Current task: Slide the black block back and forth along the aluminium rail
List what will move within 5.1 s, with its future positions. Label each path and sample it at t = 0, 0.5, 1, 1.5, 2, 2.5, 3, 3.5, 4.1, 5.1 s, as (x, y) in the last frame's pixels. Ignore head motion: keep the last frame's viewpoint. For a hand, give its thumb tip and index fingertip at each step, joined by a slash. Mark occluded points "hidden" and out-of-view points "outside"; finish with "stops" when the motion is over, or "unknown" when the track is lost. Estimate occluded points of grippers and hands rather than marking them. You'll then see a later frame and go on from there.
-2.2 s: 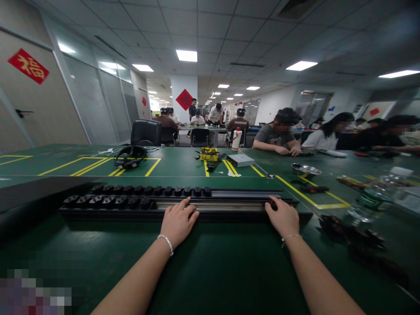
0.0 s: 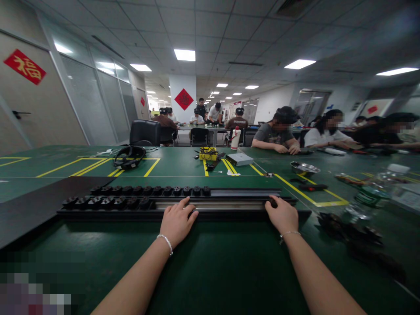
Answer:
right hand: (269, 202)/(270, 198) (269, 202)/(270, 197) (269, 202)/(271, 197) (270, 202)/(272, 197) (270, 203)/(272, 198) (270, 203)/(272, 199) (271, 203)/(272, 199) (271, 202)/(273, 196) (276, 199)/(272, 197) (278, 199)/(273, 198)

